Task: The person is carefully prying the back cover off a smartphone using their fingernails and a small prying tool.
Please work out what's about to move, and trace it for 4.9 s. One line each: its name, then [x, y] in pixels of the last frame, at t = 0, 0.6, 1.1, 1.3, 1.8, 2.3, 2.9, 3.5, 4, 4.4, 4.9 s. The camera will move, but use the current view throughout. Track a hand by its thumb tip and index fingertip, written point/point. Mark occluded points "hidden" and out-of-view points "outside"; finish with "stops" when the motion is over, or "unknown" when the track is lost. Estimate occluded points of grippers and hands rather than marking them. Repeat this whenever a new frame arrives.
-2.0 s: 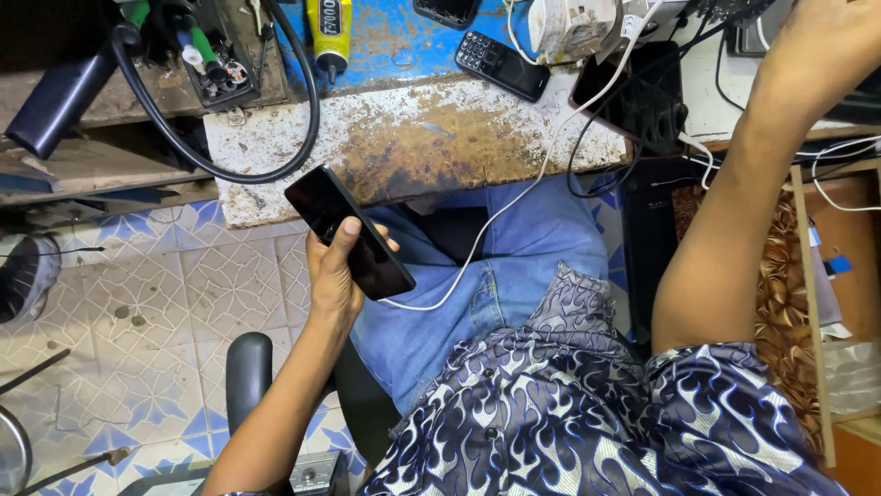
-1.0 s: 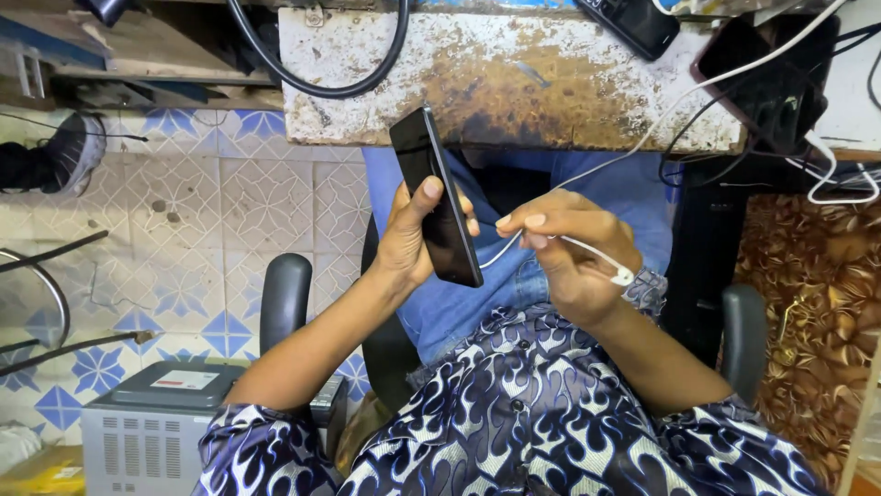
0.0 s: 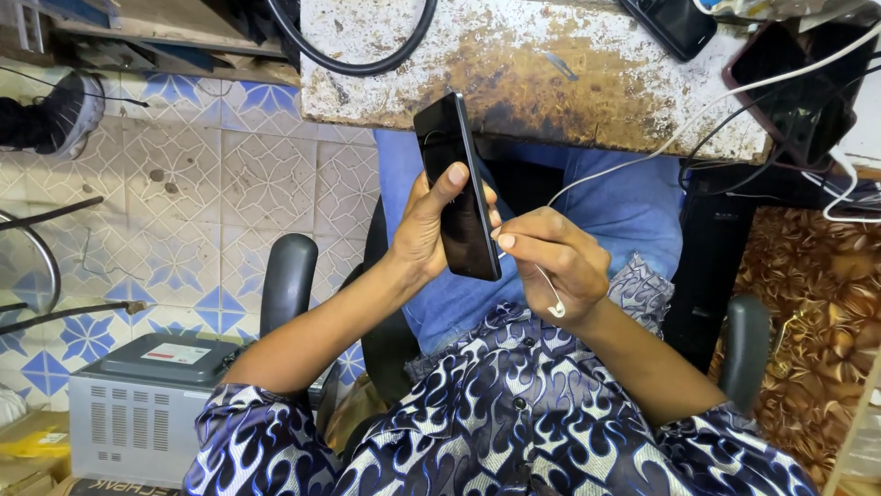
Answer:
black smartphone: [457, 187] [466, 196] [465, 213] [465, 212] [466, 210] stops
opened safety pin: [548, 285] [572, 299] [570, 337] [566, 335] [559, 330] [553, 330] [550, 325] [563, 310] [563, 325] [552, 323] [550, 321]
left hand: [467, 172]/[468, 179] [477, 180]/[476, 187] [480, 203]/[480, 197] [480, 203]/[481, 198] [477, 198]/[482, 193] [479, 196]/[481, 194] [478, 193]/[480, 193] stops
right hand: [509, 241]/[498, 243] [524, 252]/[519, 256] [517, 295]/[511, 298] [518, 291]/[511, 295] [510, 283]/[504, 292] [507, 285]/[498, 291] [508, 285]/[500, 290] [511, 274]/[507, 281] [514, 280]/[511, 284] [505, 279]/[501, 285] [507, 275]/[499, 282]

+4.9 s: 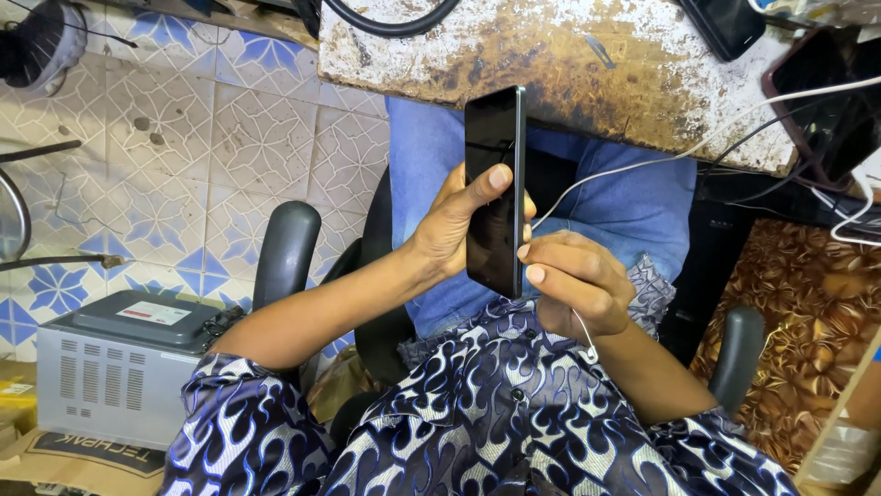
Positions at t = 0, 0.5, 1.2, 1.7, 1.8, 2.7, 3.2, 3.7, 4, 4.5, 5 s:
black smartphone: [496, 192] [494, 192] [494, 191] [496, 188] [495, 188] [488, 172] [470, 154] [474, 154] stops
opened safety pin: [581, 324] [579, 321] [574, 309] [594, 299] [606, 300] hidden hidden hidden hidden hidden hidden
left hand: [509, 175]/[507, 177] [510, 173]/[507, 176] [510, 173]/[505, 177] [510, 170]/[507, 177] [513, 171]/[507, 174] [510, 158]/[505, 148] [502, 155]/[491, 140] [518, 162]/[495, 138] stops
right hand: [539, 271]/[529, 278] [538, 269]/[528, 276] [537, 265]/[532, 270] [543, 255]/[535, 263] [550, 256]/[542, 263] [680, 104]/[673, 77] [595, 159]/[587, 155] [525, 224]/[513, 218] [523, 226]/[515, 222] stops

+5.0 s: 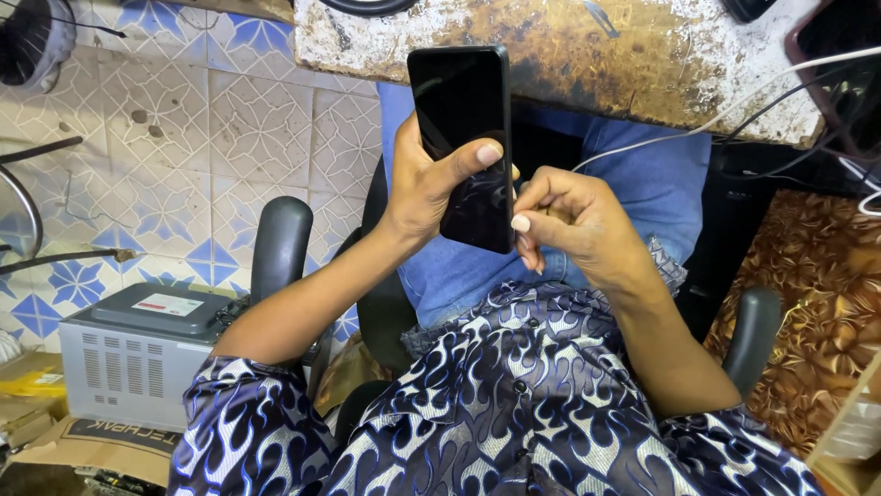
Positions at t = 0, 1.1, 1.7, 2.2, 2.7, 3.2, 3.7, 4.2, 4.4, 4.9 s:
black smartphone: [463, 147] [468, 151] [471, 155] [454, 138] [434, 130] [427, 119] [422, 114] [423, 120] [423, 119] [441, 126]
small metal blade: [599, 18] [599, 18] [599, 18] [599, 18] [580, 26] [534, 112] [479, 214] [482, 213] [488, 209] [485, 215]
left hand: [507, 151]/[480, 124] [518, 157]/[484, 128] [512, 155]/[483, 133] [468, 129]/[473, 142] [434, 117]/[454, 121] [428, 106]/[445, 116] [437, 111]/[457, 140] [444, 121]/[453, 124] [452, 124]/[452, 114] [450, 118]/[468, 137]
right hand: [515, 221]/[514, 217] [516, 223]/[517, 219] [509, 245]/[512, 228] [608, 45]/[616, 31] [601, 26]/[605, 23] [538, 146]/[542, 149] [491, 223]/[491, 211] [493, 220]/[491, 210] [496, 217]/[493, 209] [511, 223]/[503, 207]

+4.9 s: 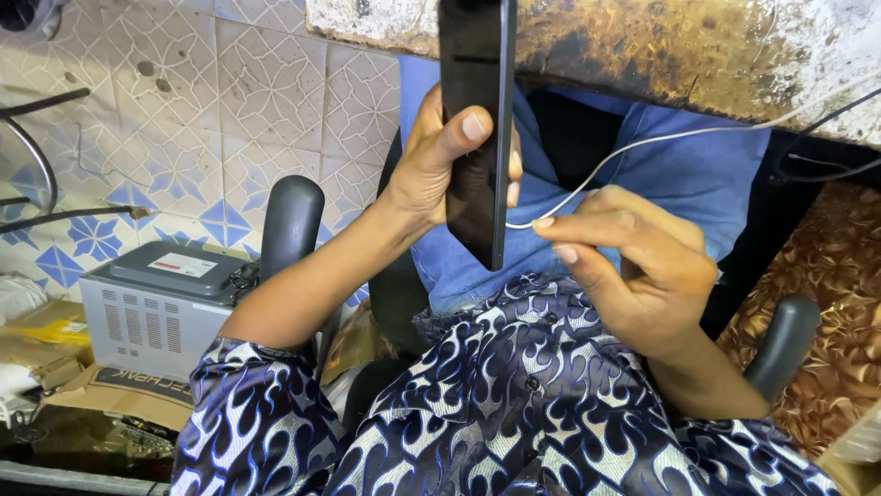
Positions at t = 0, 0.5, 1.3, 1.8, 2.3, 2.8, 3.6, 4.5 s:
black smartphone: [476, 127] [498, 139] [519, 153] [522, 154] [507, 140] [509, 146] [501, 145] [501, 196]
opened safety pin: hidden hidden hidden hidden hidden hidden outside [655, 331]
small metal blade: [520, 233] [516, 246] [521, 240] [572, 141] [615, 57] outside stops
left hand: [490, 123]/[505, 136] [510, 139]/[522, 119] [536, 155]/[533, 136] [539, 151]/[537, 135] [529, 124]/[524, 119] [528, 123]/[520, 131] [514, 114]/[515, 138] [510, 164]/[523, 198]
right hand: [552, 246]/[542, 225] [552, 237]/[533, 246] [557, 233]/[538, 230] [542, 222]/[557, 209] [650, 46]/[647, 42] [774, 15]/outside [823, 64]/[818, 61] [554, 312]/[569, 306]

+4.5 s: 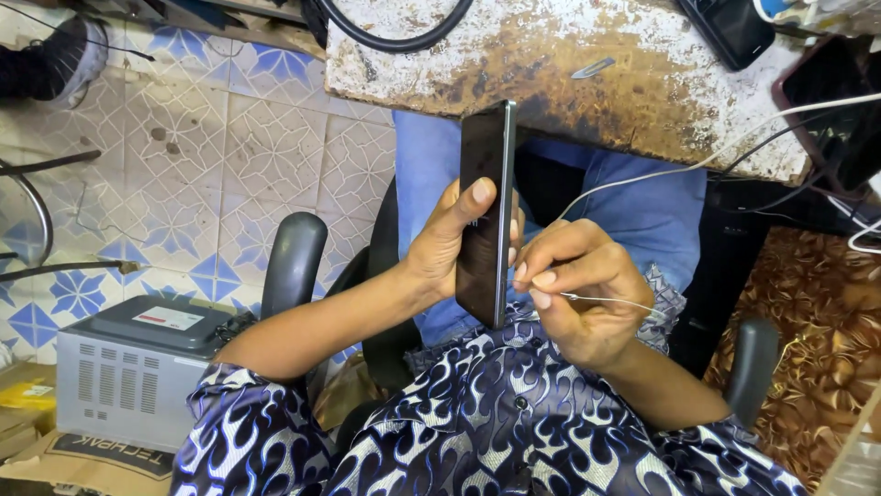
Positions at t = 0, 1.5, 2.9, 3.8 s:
black smartphone: [486, 214] [494, 230] [496, 235] [464, 248]
opened safety pin: [610, 300] [581, 370] hidden hidden
left hand: [492, 186]/[504, 216] [504, 206]/[514, 203] [501, 230]/[513, 199] [460, 226]/[458, 229]
right hand: [531, 292]/[543, 287] [513, 326]/[509, 331] [524, 363]/[539, 359] [544, 280]/[525, 271]

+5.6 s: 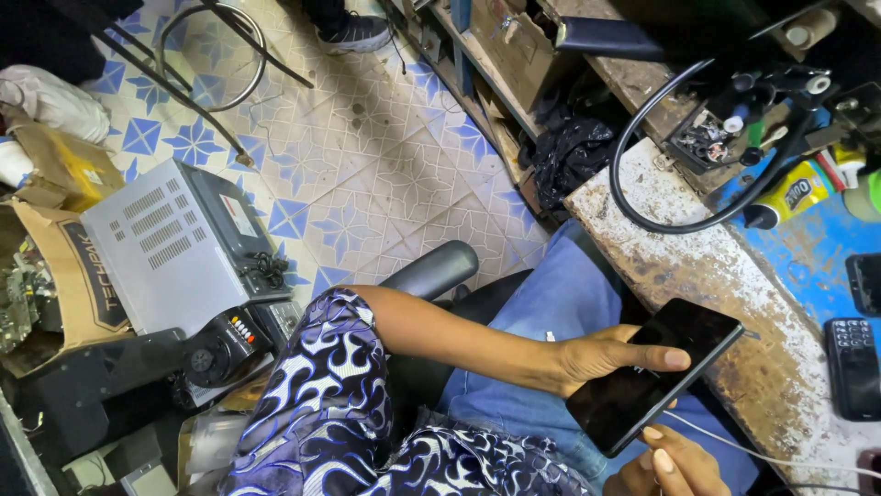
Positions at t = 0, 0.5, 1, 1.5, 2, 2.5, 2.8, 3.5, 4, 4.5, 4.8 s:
black smartphone: [655, 376] [650, 375] [652, 379] [656, 374] [664, 360] [671, 367] [668, 368] [665, 373] stops
left hand: [682, 358]/[676, 368] [679, 356]/[664, 364] [684, 356]/[666, 373] [685, 353]/[669, 365] [687, 341]/[666, 373] [686, 357]/[680, 379] [685, 359]/[676, 375] [685, 362]/[669, 382] [688, 364]/[671, 376] [687, 354]/[670, 359] [688, 355]/[672, 359]
right hand: [655, 457]/[643, 429] [639, 447]/[664, 438] [655, 441]/[643, 425] [658, 456]/[674, 464] [692, 494]/[700, 493] [639, 477]/[666, 495] [638, 476]/[661, 492] [628, 472]/[640, 474] [631, 468]/[645, 475] [672, 466]/outside [670, 467]/[682, 484]

